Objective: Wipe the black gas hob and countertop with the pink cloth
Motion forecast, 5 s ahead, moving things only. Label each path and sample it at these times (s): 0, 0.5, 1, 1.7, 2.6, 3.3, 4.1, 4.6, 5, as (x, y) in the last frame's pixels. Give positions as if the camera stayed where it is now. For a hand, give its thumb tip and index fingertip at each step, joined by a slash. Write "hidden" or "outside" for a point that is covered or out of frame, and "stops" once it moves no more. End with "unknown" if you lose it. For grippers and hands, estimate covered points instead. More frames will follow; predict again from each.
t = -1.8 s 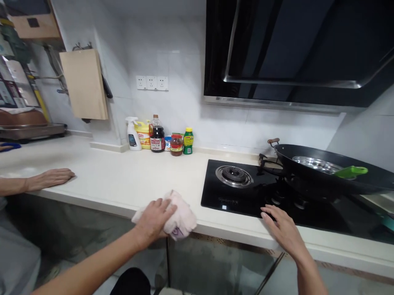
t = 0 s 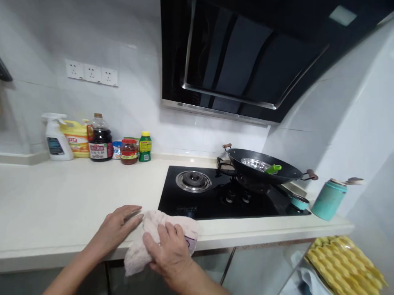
pink cloth: (159, 238) (234, 233) (274, 215) (215, 216) (227, 188) (195, 182) (164, 175) (162, 195) (206, 201)
right hand: (147, 266)/(144, 233) (229, 251)/(226, 222) (276, 209)/(276, 202) (210, 213)/(206, 204) (222, 182)/(230, 182) unknown

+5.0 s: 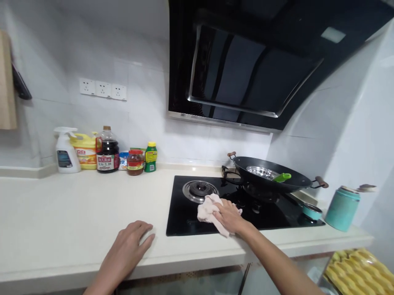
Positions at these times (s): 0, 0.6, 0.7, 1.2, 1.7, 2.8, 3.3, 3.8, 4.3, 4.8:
pink cloth: (215, 212) (223, 191) (230, 192) (238, 193) (246, 195) hidden (218, 218) (221, 200) (219, 188) (207, 193)
left hand: (151, 234)/(153, 231) (151, 232)/(151, 228) (151, 231)/(150, 228) (152, 230)/(151, 227) (151, 230)/(150, 226) (154, 230)/(153, 224) (152, 232)/(153, 227) (176, 218)/(178, 213) (178, 218)/(178, 207) (180, 217)/(178, 204)
right hand: (213, 211)/(211, 205) (223, 193)/(225, 189) (230, 192)/(233, 190) (239, 194)/(242, 190) (248, 195)/(250, 192) unknown

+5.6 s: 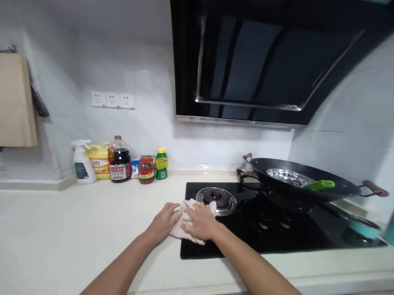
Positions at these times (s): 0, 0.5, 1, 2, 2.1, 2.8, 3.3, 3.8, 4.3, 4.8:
pink cloth: (190, 221) (225, 252) (258, 262) (148, 291) (141, 289) (233, 281) (316, 277) (303, 280) (230, 234) (244, 224)
left hand: (180, 212)/(182, 207) (225, 251)/(226, 217) (292, 281)/(269, 236) (147, 274)/(153, 256) (138, 284)/(144, 261) outside/(232, 263) outside/(315, 261) outside/(304, 273) (220, 236)/(215, 211) (200, 253)/(200, 239)
right hand: (183, 226)/(186, 213) (216, 252)/(213, 230) (269, 268)/(267, 242) outside/(149, 265) outside/(143, 267) outside/(232, 263) (322, 293)/(307, 255) outside/(300, 266) (247, 236)/(247, 228) (227, 211)/(230, 198)

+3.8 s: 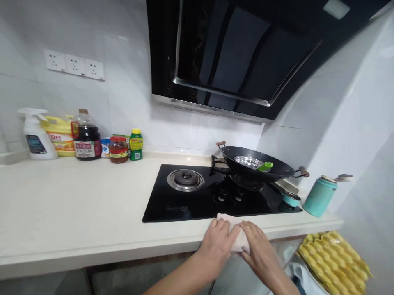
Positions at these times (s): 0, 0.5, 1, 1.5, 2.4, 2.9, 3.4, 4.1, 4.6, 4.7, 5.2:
pink cloth: (237, 234) (186, 204) (202, 198) (211, 204) (226, 187) (225, 197) (236, 215) (253, 200) (224, 207) (206, 207) (172, 221)
left hand: (232, 249)/(238, 229) (175, 204)/(175, 185) (159, 221)/(162, 211) (160, 220)/(163, 212) (161, 222)/(164, 213) (162, 222)/(165, 213) (162, 222)/(165, 213) (162, 222)/(164, 212) (163, 221)/(165, 211) (164, 221)/(165, 210) (164, 220)/(161, 197)
right hand: (246, 249)/(237, 225) (200, 205)/(202, 200) (190, 188)/(195, 178) (209, 207)/(205, 198) (224, 177)/(224, 174) (219, 192)/(221, 185) (241, 219)/(235, 204) (247, 199)/(247, 192) (225, 218)/(221, 208) (208, 221)/(204, 211) (181, 217)/(176, 212)

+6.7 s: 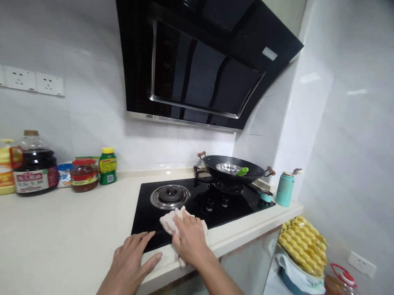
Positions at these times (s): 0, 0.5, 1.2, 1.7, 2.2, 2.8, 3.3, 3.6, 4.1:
pink cloth: (180, 229) (174, 233) (173, 248) (169, 250) (170, 250) (189, 240) (183, 246) (144, 258) (182, 236)
left hand: (155, 253)/(154, 235) (154, 250)/(154, 234) (154, 253)/(151, 227) (153, 255)/(157, 237) (161, 226)/(162, 222) (206, 238)/(200, 217) (192, 247)/(193, 226) (152, 251)/(155, 229) (193, 233)/(191, 217)
right hand: (175, 238)/(173, 219) (176, 242)/(183, 211) (170, 247)/(172, 230) (168, 242)/(172, 229) (185, 228)/(188, 207) (209, 218)/(203, 222) (215, 216)/(211, 225) (213, 220)/(210, 228) (229, 216)/(225, 220)

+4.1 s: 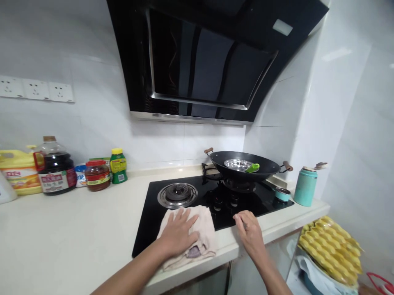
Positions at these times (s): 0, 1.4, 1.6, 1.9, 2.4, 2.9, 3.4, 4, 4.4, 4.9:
pink cloth: (188, 236) (199, 183) (193, 181) (182, 181) (165, 187) (158, 195) (155, 206) (191, 214) (204, 215) (198, 232)
left hand: (198, 233)/(197, 216) (201, 181)/(199, 178) (195, 179)/(194, 176) (183, 180)/(182, 177) (168, 187)/(167, 182) (164, 193)/(161, 187) (162, 202)/(159, 198) (202, 216)/(196, 202) (213, 222)/(211, 207) (210, 249)/(213, 213)
right hand: (238, 216)/(234, 221) (239, 214)/(241, 221) (239, 214)/(241, 221) (240, 214)/(243, 222) (240, 214)/(241, 222) (240, 214)/(241, 222) (239, 215)/(240, 221) (239, 215)/(239, 221) (240, 212)/(239, 216) (190, 228)/(189, 212)

